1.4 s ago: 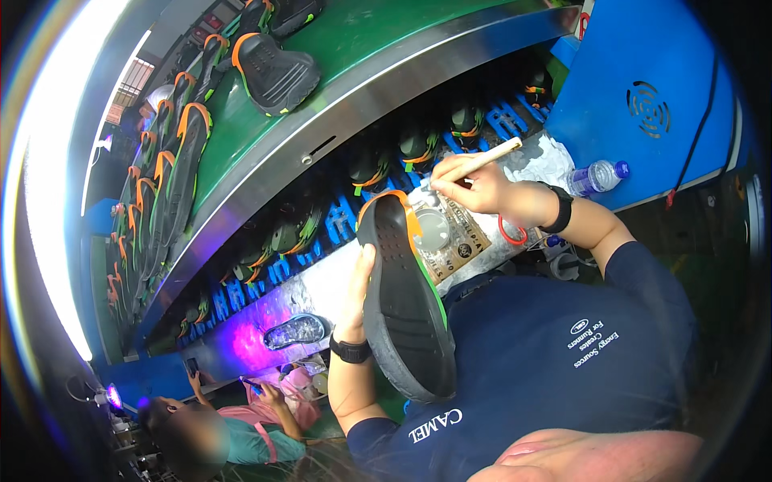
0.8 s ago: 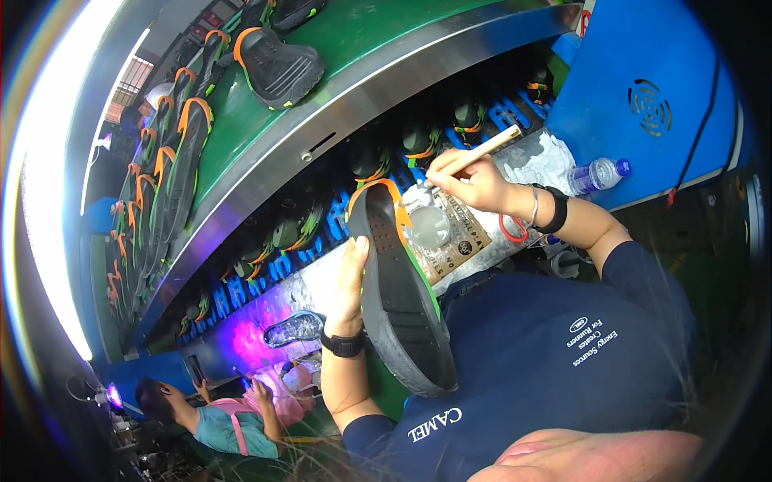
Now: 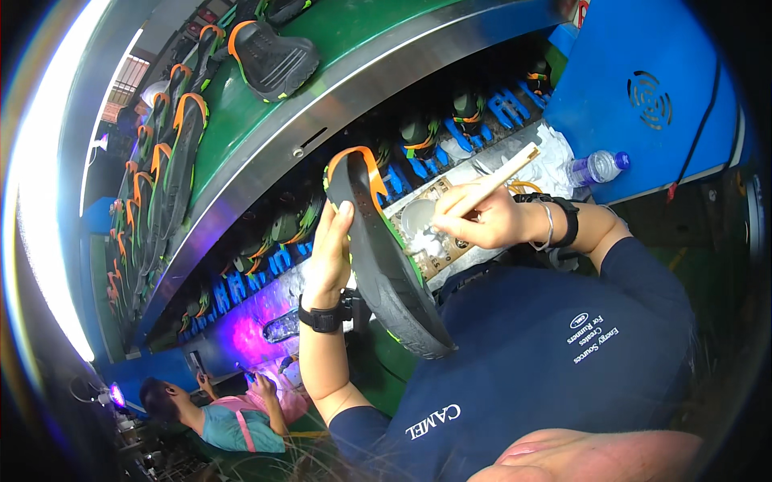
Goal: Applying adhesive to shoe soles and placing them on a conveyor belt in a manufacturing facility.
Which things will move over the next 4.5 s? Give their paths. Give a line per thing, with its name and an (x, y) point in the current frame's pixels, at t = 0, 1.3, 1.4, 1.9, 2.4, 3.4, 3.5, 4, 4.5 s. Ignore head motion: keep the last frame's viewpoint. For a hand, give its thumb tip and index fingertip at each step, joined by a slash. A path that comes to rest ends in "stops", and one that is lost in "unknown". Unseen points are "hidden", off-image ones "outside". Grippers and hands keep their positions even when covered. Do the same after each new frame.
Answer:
wooden-handled glue brush: (485, 190) (629, 170) (610, 160) (590, 147) (537, 149) (445, 169) (453, 150) (464, 141) (483, 162)
black sole with orange trim: (386, 259) outside stops
black sole with orange trim: (273, 61) (263, 21) (263, 19) (216, 69) (235, 219) (333, 252) (311, 234) (313, 173) (281, 184)
left hand: (346, 207)/(354, 191) outside (349, 2)/(285, 2) (192, 82)/(145, 105) (177, 281)/(137, 226) (352, 281)/(330, 252) (344, 265)/(315, 238) (362, 233)/(330, 190) (366, 231)/(325, 197)
right hand: (443, 223)/(443, 224) (605, 168)/(599, 170) (594, 159)/(588, 161) (567, 154)/(561, 159) (518, 155)/(516, 158) (427, 188)/(429, 188) (429, 177)/(427, 176) (428, 179)/(422, 173) (447, 199)/(442, 196)

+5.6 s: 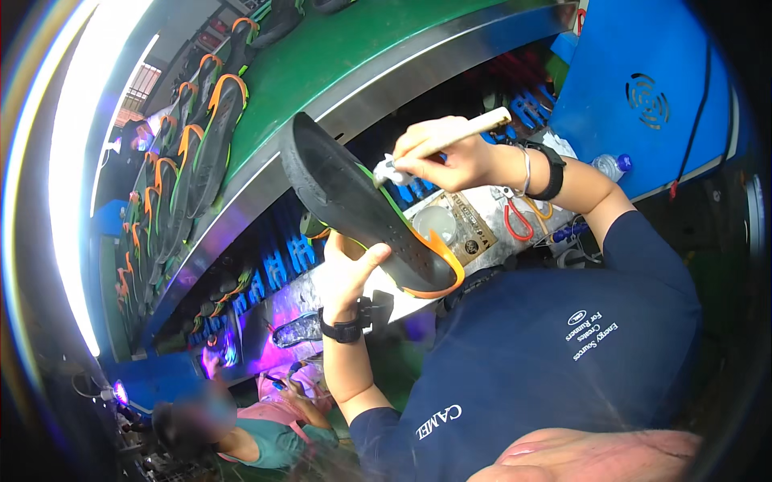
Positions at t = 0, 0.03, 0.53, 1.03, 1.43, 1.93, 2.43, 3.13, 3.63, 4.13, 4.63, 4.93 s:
wooden-handled glue brush: (446, 141) (443, 136) (518, 168) (668, 196) (657, 192) (618, 157) (570, 172) (456, 202) (467, 169) (462, 177) (474, 161) (479, 153)
black sole with orange trim: (362, 211) (365, 211) (387, 174) outside stops
black sole with orange trim: outside outside outside outside outside (348, 12) (359, 1) (369, 306) (397, 296) (399, 291) (413, 290) (413, 291)
left hand: (387, 248)/(362, 208) (389, 248)/(365, 208) (390, 204)/(361, 166) outside (335, 4)/(308, 10) (308, 77)/(272, 47) outside/(336, 5) (366, 286)/(388, 282) (381, 282)/(402, 276) (379, 269)/(399, 256) (380, 254)/(396, 238) (381, 251)/(394, 231)
right hand: (407, 166)/(404, 165) (404, 160)/(400, 159) (477, 188)/(472, 187) (647, 183)/(642, 175) (638, 179)/(633, 174) (586, 154)/(582, 150) (536, 179)/(534, 179) (448, 211)/(451, 211) (442, 194)/(438, 190) (439, 196)/(433, 191) (446, 179)/(442, 180) (450, 179)/(448, 180)

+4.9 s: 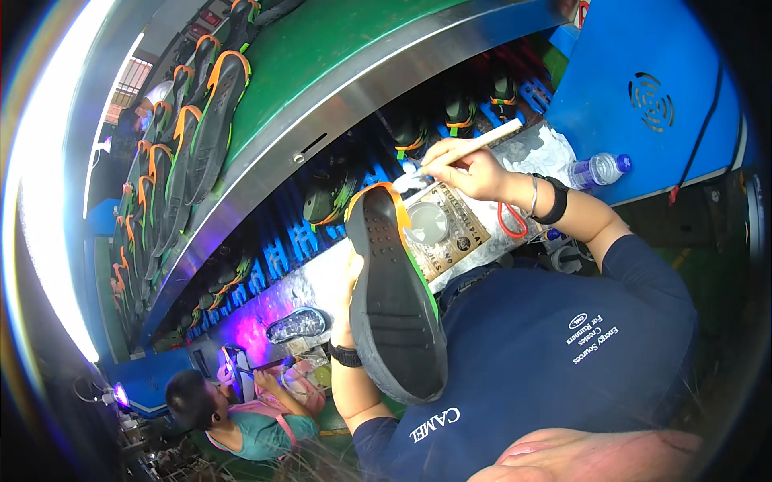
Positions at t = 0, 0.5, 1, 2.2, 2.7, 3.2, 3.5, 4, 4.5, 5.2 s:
wooden-handled glue brush: (466, 149) (464, 145) (465, 174) (464, 145) (484, 185) (521, 193) (561, 168) (604, 180) (613, 169) (603, 162)
black sole with orange trim: (394, 295) (399, 291) (395, 272) (399, 275) (396, 265) (415, 237) (366, 230) outside outside outside
left hand: (359, 256)/(374, 233) (360, 249)/(373, 226) (364, 240)/(356, 206) (369, 247)/(348, 206) (363, 239)/(340, 198) (376, 212)/(344, 164) (301, 177)/(309, 142) outside outside outside
right hand: (434, 177)/(432, 178) (427, 175)/(428, 174) (428, 208)/(429, 209) (425, 166)/(424, 167) (442, 218)/(442, 219) (485, 229)/(481, 227) (532, 178)/(525, 181) (580, 176)/(570, 178) (588, 159)/(579, 157) (573, 160)/(566, 159)

